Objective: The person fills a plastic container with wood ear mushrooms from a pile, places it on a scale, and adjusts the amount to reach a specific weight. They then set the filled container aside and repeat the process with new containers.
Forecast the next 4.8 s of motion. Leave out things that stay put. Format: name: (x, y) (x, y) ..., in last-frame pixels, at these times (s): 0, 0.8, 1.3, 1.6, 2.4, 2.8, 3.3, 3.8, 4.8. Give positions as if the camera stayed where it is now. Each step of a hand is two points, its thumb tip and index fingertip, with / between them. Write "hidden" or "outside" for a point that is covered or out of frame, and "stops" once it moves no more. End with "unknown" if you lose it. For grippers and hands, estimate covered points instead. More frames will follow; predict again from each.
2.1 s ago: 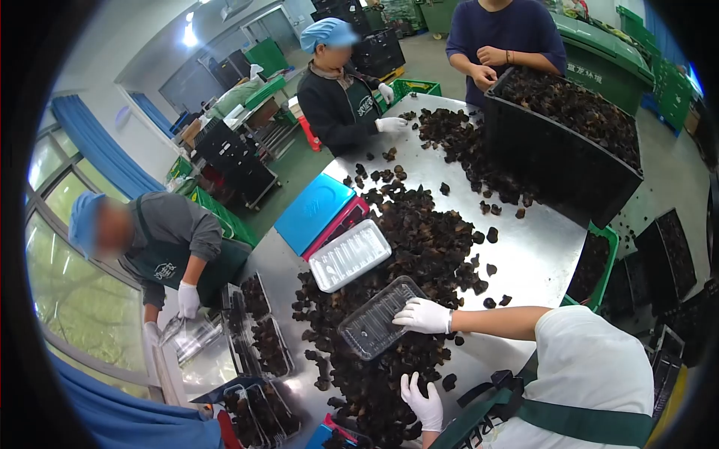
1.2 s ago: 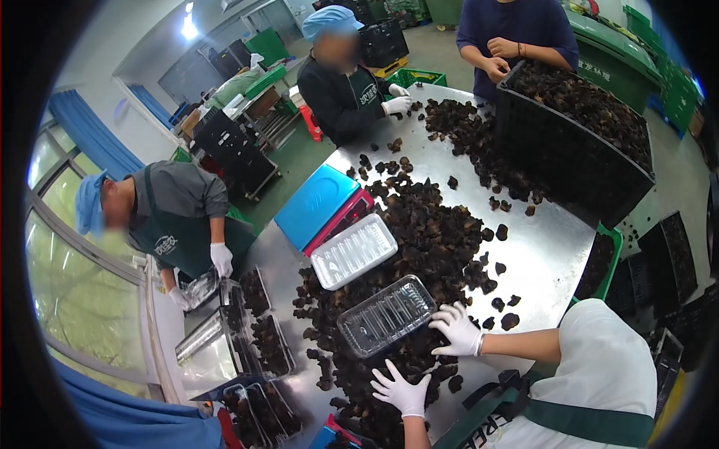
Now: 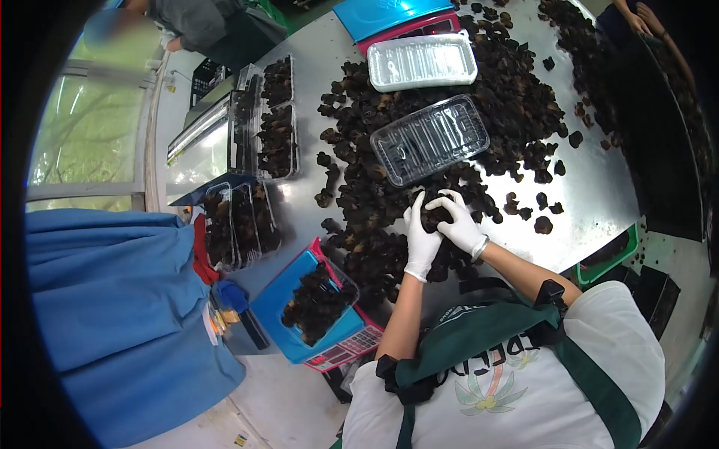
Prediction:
clear plastic tray: (430, 140) (430, 140) (430, 140) (430, 140) (434, 156) (466, 221) (445, 230) (455, 219) (455, 219)
clear plastic tray: (320, 303) (320, 303) (320, 303) (320, 303) (320, 303) (320, 303) (320, 303) (320, 303) (276, 167)
handful of wood ear mushrooms: (436, 213) (423, 148) (423, 148) hidden hidden hidden hidden hidden hidden
handful of wood ear mushrooms: hidden (462, 212) (463, 215) (458, 138) hidden hidden hidden hidden hidden
left hand: (442, 227)/(424, 193) (442, 226)/(426, 201) (464, 221)/(451, 187) (430, 170)/(422, 130) (398, 196)/(384, 180) (425, 258)/(412, 239) (398, 296)/(381, 275) (271, 344)/(262, 334) (271, 219)/(269, 218)
right hand: (441, 227)/(431, 209) (488, 199)/(488, 168) (464, 217)/(459, 202) (478, 143)/(476, 112) (493, 147)/(492, 138) (515, 207)/(513, 197) (472, 210)/(461, 198) (362, 282)/(355, 269) (298, 119)/(292, 117)

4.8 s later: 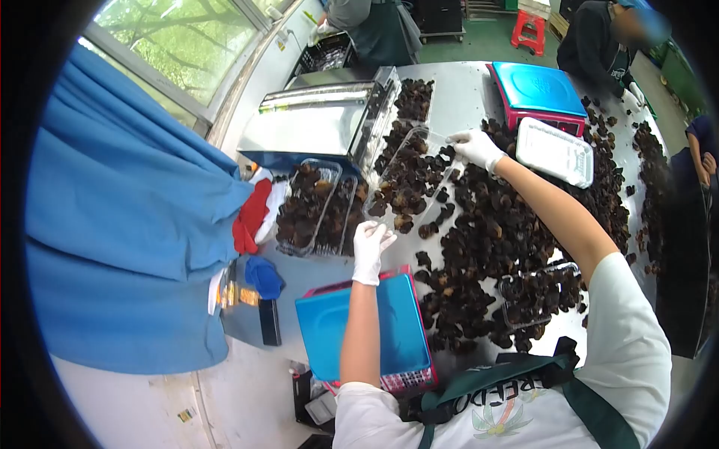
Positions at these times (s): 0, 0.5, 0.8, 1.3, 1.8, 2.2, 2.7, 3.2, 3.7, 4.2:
clear plastic tray: (541, 294) (541, 294) (541, 294) (541, 294) (537, 295) (528, 301) (414, 326) (385, 328) stops
clear plastic tray: (411, 180) (396, 153) stops
dark wood ear mushroom piece: hidden hidden hidden hidden hidden hidden hidden hidden (421, 323) (482, 327)
left hand: (382, 226)/(376, 224) (380, 183)/(375, 184) (377, 185)/(376, 187) (483, 284)/(483, 282) (506, 315)/(501, 316) (489, 332)/(485, 334) (370, 358)/(368, 360) (427, 330)/(411, 321) (430, 325)/(416, 318) (481, 338)/(474, 327)
right hand: (457, 148)/(448, 142) (424, 117)/(423, 116) (465, 138)/(461, 132) (596, 284)/(593, 278) (576, 294)/(576, 285) (575, 301)/(574, 285) (472, 320)/(466, 301) (543, 210)/(542, 194) (560, 182)/(561, 173) (562, 168)/(563, 164)

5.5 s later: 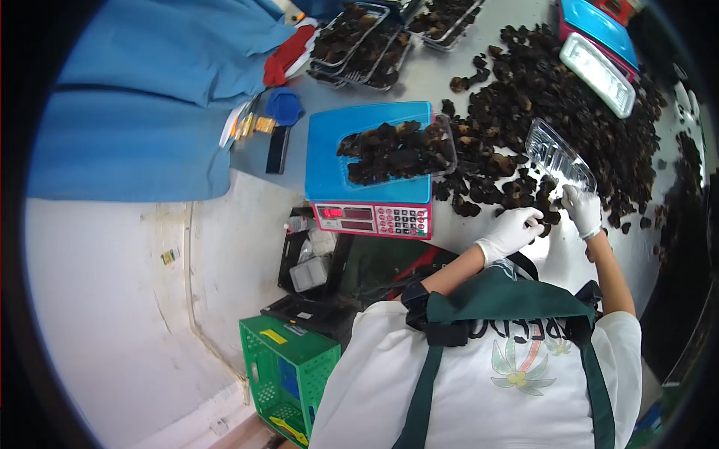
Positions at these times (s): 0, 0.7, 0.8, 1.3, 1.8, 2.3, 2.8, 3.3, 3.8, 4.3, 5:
clear plastic tray: (559, 157) (562, 178) (563, 177) (560, 171) (560, 171) (560, 171) (560, 171) (545, 177) (543, 188) (557, 176) (568, 240)
handful of wood ear mushrooms: hidden hidden (599, 208) (599, 208) (542, 170) (564, 184) (557, 168) hidden hidden hidden hidden
left hand: (539, 228)/(537, 217) (517, 213)/(517, 193) (513, 209)/(510, 164) (506, 208)/(516, 155) (508, 184)/(514, 158) (547, 200)/(552, 171) (516, 162)/(515, 142) (512, 169)/(511, 160) (503, 181)/(503, 170) (514, 175)/(513, 162) (526, 232)/(529, 223)
right hand: (566, 194)/(567, 191) (569, 214)/(569, 206) (562, 223)/(564, 217) (522, 227)/(558, 185) (504, 196)/(519, 167) (545, 214)/(559, 184) (580, 225)/(579, 216) (549, 231)/(551, 225) (581, 212)/(580, 210) (595, 204)/(595, 199) (599, 269)/(601, 262)

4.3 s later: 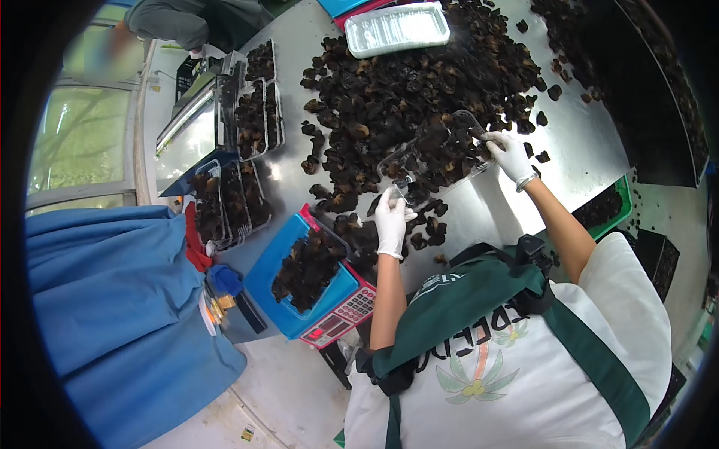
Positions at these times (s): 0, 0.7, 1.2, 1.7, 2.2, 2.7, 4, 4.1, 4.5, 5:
clear plastic tray: (436, 159) (494, 196) stops
clear plastic tray: hidden hidden hidden (399, 27) (395, 29) (454, 145) (470, 156) stops
dark wood ear mushroom piece: hidden hidden hidden hidden hidden (383, 193) (461, 102) (483, 108) (585, 185) (576, 171)
left hand: (402, 199)/(394, 187) (453, 229)/(451, 216) (449, 226)/(438, 211) (444, 226)/(437, 209) (454, 214)/(449, 196) (377, 196)/(363, 183) (456, 107)/(454, 98) (483, 113)/(479, 103) (554, 196)/(557, 199) (521, 207)/(523, 208)
right hand: (489, 143)/(486, 138) (545, 187)/(541, 179) (537, 185)/(537, 176) (430, 50)/(426, 38) (423, 39)/(424, 36) (498, 155)/(494, 150) (466, 108)/(461, 97) (489, 116)/(483, 105) (586, 188)/(584, 181) (587, 179)/(582, 167)

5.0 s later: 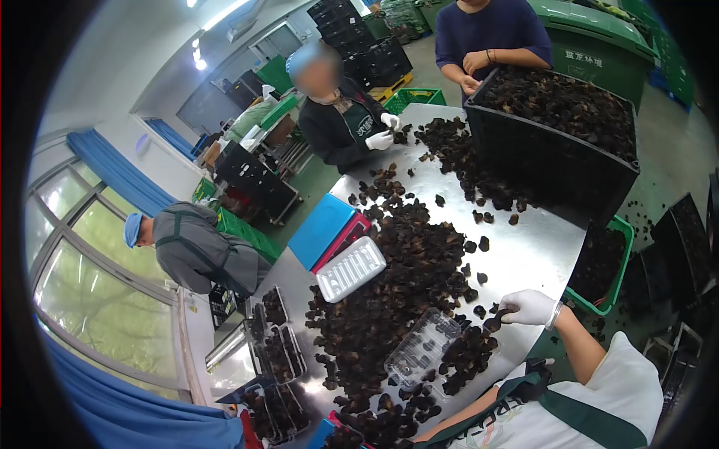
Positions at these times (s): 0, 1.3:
left hand: (459, 374)/(464, 372) (409, 367)/(411, 359)
right hand: (506, 320)/(503, 310) (446, 349)/(444, 342)

